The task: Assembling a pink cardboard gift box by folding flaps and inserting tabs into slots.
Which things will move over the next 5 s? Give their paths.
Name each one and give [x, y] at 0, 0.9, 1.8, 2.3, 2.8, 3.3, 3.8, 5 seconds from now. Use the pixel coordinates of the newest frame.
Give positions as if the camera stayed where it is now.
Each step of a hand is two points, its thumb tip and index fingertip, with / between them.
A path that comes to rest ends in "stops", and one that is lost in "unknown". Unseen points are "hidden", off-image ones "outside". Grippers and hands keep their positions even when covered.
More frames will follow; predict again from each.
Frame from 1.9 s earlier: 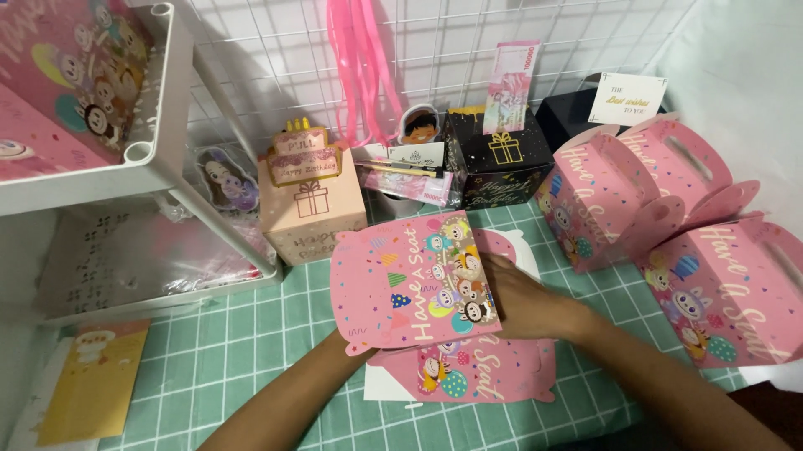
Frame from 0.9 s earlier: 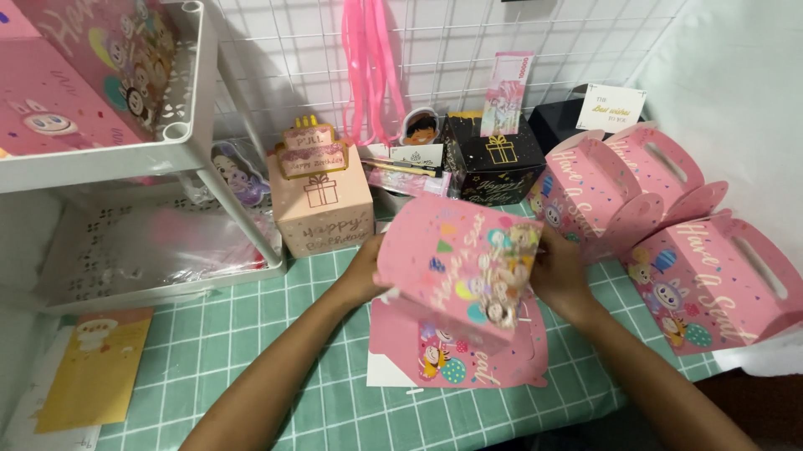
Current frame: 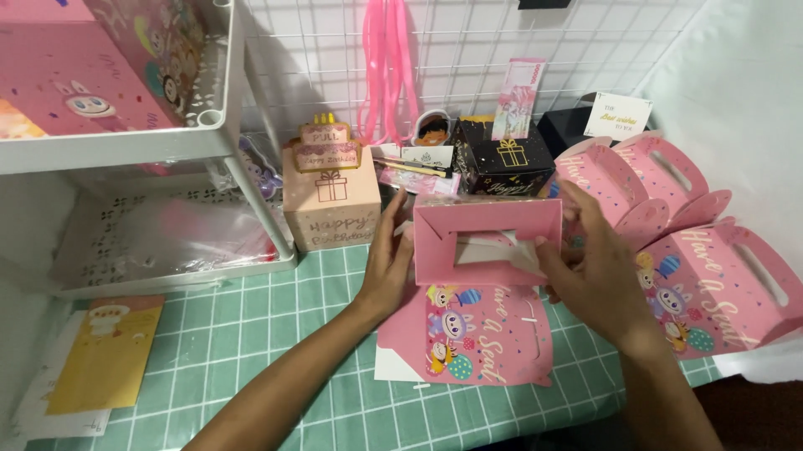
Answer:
pink cardboard gift box: [487, 243] [494, 206] [481, 235] [487, 248] [490, 246] [479, 250] [467, 256] [465, 264]
left hand: [409, 233]/[401, 191] [450, 199]/[441, 133] [453, 232]/[439, 173] [452, 227]/[434, 189] [458, 227]/[443, 206] [462, 225]/[439, 188] [461, 224]/[466, 182] [456, 248]/[454, 224]
right hand: [541, 242]/[559, 186] [549, 217]/[534, 157] [507, 218]/[468, 126] [437, 178]/[428, 136] [451, 184]/[422, 142] [470, 226]/[407, 130] [469, 245]/[411, 126] [442, 373]/[505, 314]

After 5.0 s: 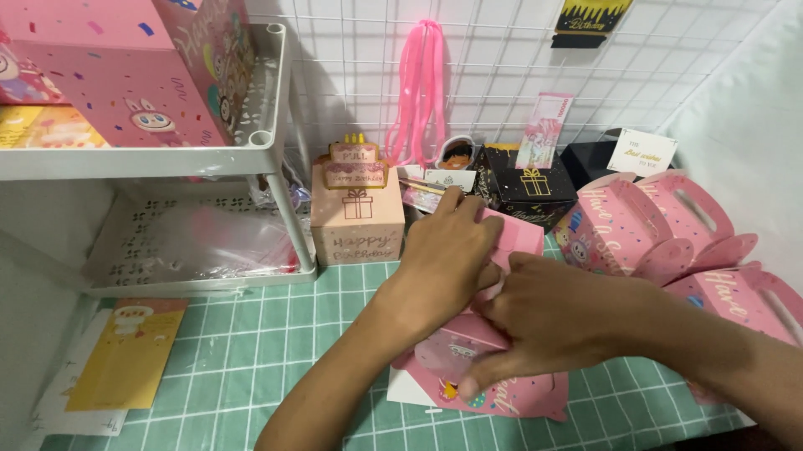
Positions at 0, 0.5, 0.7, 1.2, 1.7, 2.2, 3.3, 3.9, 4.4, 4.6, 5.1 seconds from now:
pink cardboard gift box: [487, 291] [478, 288] [476, 298] [477, 298] [483, 294] [495, 295] [527, 319] [523, 318] [527, 318] [525, 319] [529, 301]
left hand: [477, 273]/[477, 249] [487, 260]/[476, 233] [488, 268]/[502, 219] [495, 271]/[517, 233] [494, 257]/[507, 224] [502, 245]/[505, 230] [521, 291]/[527, 256] [506, 293]/[523, 242] [512, 292]/[504, 260] [510, 296]/[514, 268] [510, 278]/[512, 243]
right hand: [462, 399]/[525, 343] [500, 431]/[472, 314] [483, 414]/[495, 330] [456, 369]/[484, 307] [498, 357]/[508, 288] [551, 278]/[561, 258] [583, 285]/[559, 271] [577, 253]/[583, 253] [573, 253]/[597, 239] [577, 255]/[628, 243] [582, 238]/[561, 247]

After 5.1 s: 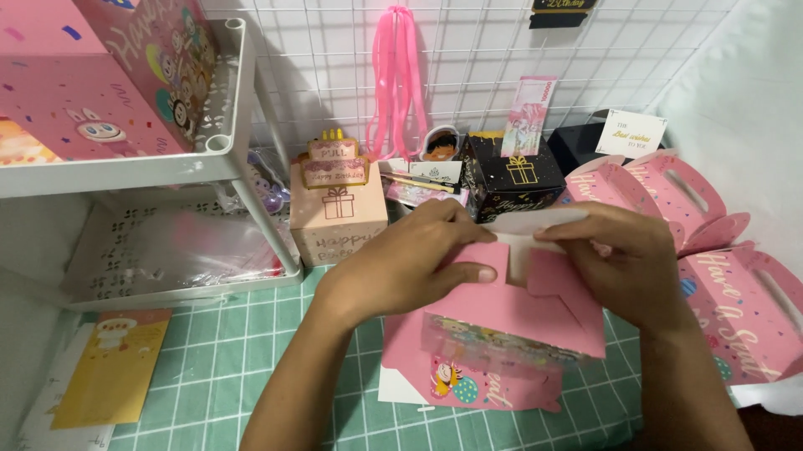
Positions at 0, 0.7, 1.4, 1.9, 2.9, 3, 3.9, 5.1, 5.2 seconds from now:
pink cardboard gift box: [514, 298] [511, 271] [520, 269] [528, 271] [523, 265] [525, 266] [523, 268] [500, 217] [499, 212]
left hand: [492, 276]/[494, 238] [484, 255]/[478, 219] [520, 259]/[503, 249] [516, 256]/[512, 257] [518, 260]/[503, 248] [518, 261]/[503, 244] [527, 364]/[515, 217] [466, 280]/[466, 154] [463, 275]/[461, 149]
right hand: [567, 229]/[546, 240] [556, 245]/[537, 237] [530, 248]/[517, 250] [543, 241]/[526, 253] [563, 220]/[573, 218] [556, 217]/[578, 177] [546, 244]/[589, 231] [556, 187]/[583, 131] [555, 187]/[579, 130]

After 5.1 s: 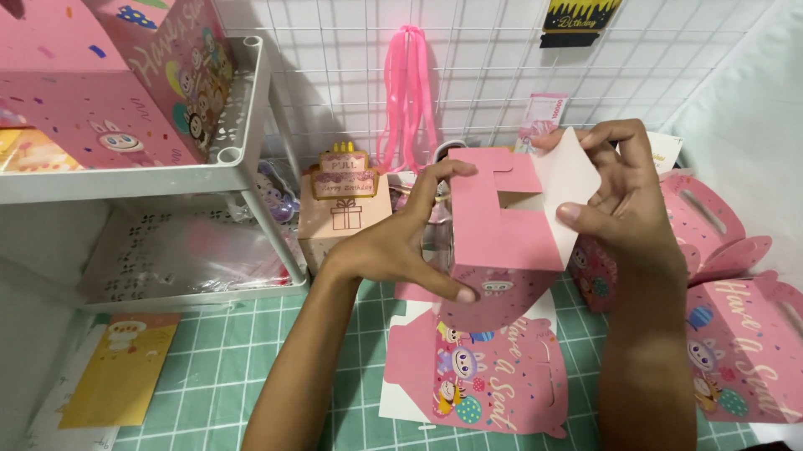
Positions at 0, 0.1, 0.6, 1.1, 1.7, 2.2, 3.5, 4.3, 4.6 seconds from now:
pink cardboard gift box: [504, 236] [504, 230] [492, 229] [499, 237] [501, 272] [500, 283] [498, 291] [497, 270] [488, 251]
left hand: [468, 298]/[472, 172] [466, 293]/[467, 167] [455, 306]/[479, 178] [450, 318]/[481, 185] [436, 346]/[491, 217] [440, 352]/[504, 234] [448, 362]/[498, 246] [440, 348]/[490, 226] [442, 336]/[480, 205]
right hand: [562, 208]/[590, 152] [560, 207]/[585, 151] [547, 234]/[556, 190] [608, 196]/[571, 175] [570, 192]/[564, 213] [539, 255]/[547, 240] [563, 277]/[538, 282] [549, 251]/[547, 232] [564, 271]/[573, 199]

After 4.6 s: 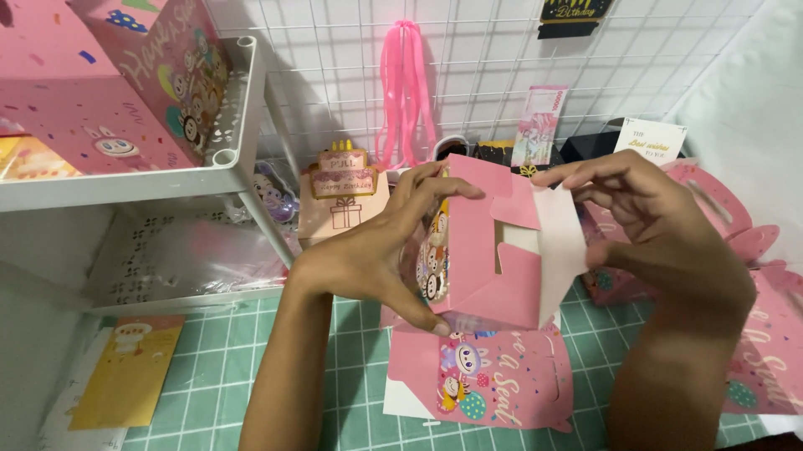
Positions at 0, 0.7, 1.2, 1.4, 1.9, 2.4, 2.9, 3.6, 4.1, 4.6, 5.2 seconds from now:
pink cardboard gift box: [487, 248] [482, 248] [495, 269] [496, 261] [508, 248] [512, 232] [520, 249] [523, 255] [525, 260] [524, 269] [522, 271]
left hand: [442, 334]/[478, 201] [442, 334]/[485, 218] [453, 356]/[511, 246] [454, 352]/[510, 239] [486, 356]/[502, 197] [489, 264]/[476, 209] [477, 240]/[463, 218] [485, 251]/[477, 227] [491, 250]/[495, 241] [491, 252]/[489, 250] [485, 268]/[480, 252]
right hand: [564, 266]/[573, 193] [578, 251]/[555, 241] [532, 272]/[540, 269] [529, 262]/[545, 259] [538, 233]/[540, 229] [530, 242]/[502, 227] [574, 216]/[571, 222] [533, 231]/[531, 216] [516, 230]/[520, 225] [513, 239]/[518, 222] [514, 243]/[511, 233]

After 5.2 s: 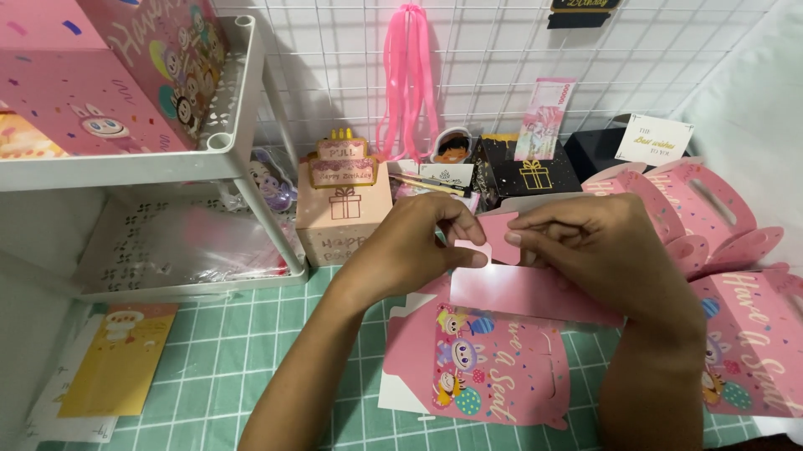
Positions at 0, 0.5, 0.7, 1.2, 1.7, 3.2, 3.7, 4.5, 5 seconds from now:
pink cardboard gift box: [524, 268] [525, 267] [529, 270] [534, 266] [526, 264] [488, 250] [493, 237] stops
left hand: [487, 264]/[482, 248] [481, 248]/[475, 237] [486, 243]/[486, 236] [507, 270]/[508, 251] [464, 249]/[533, 246] [479, 248]/[476, 233] [463, 229]/[470, 210] [483, 231]/[490, 205] [482, 222]/[493, 215]
right hand: [518, 239]/[515, 229] [522, 236]/[511, 231] [534, 235]/[523, 233] [535, 232]/[526, 226] [535, 247]/[539, 265] [479, 255]/[499, 248] [486, 245]/[496, 229] [486, 313]/[523, 272] [513, 288]/[537, 273]

